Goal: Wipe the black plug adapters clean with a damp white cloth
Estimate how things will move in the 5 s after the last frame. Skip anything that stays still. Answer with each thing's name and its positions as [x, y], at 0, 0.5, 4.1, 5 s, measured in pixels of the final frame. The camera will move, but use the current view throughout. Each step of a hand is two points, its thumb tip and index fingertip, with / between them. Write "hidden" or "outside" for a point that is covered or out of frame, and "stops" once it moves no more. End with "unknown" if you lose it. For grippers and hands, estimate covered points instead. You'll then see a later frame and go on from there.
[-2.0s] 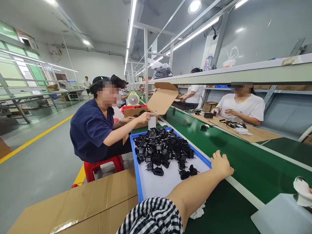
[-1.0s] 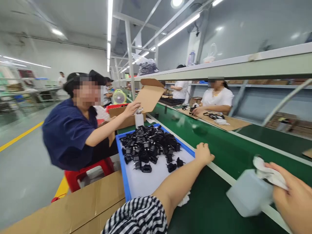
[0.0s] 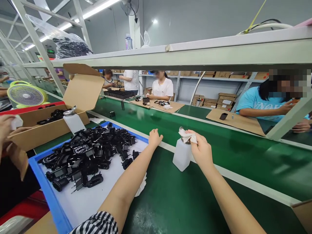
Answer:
white folded cloth: [188, 136] [192, 138] [174, 196] [104, 220]
black adapter body with circuit board: [112, 114] [112, 114] [142, 118] hidden
left hand: [161, 134]/[158, 129] [161, 134]/[158, 129] [144, 125]/[142, 122] [61, 230]/[78, 212]
right hand: [194, 138]/[186, 131] [197, 138]/[187, 135] [170, 189]/[168, 195] outside/[63, 230]

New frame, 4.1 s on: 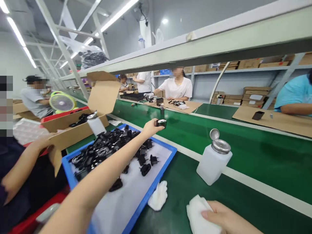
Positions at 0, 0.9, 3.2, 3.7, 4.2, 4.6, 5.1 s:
white folded cloth: [201, 216] outside [178, 220] stops
black adapter body with circuit board: [161, 123] hidden hidden outside outside outside hidden
black pronged plug cap: hidden hidden hidden [109, 158] [124, 185] outside outside
left hand: [161, 129]/[158, 125] outside/[98, 229] outside outside outside/[148, 231] outside/[147, 230] outside
right hand: [199, 210]/[196, 216] outside [150, 193]/[153, 183] [108, 161]/[107, 152] [123, 195]/[118, 173] outside outside

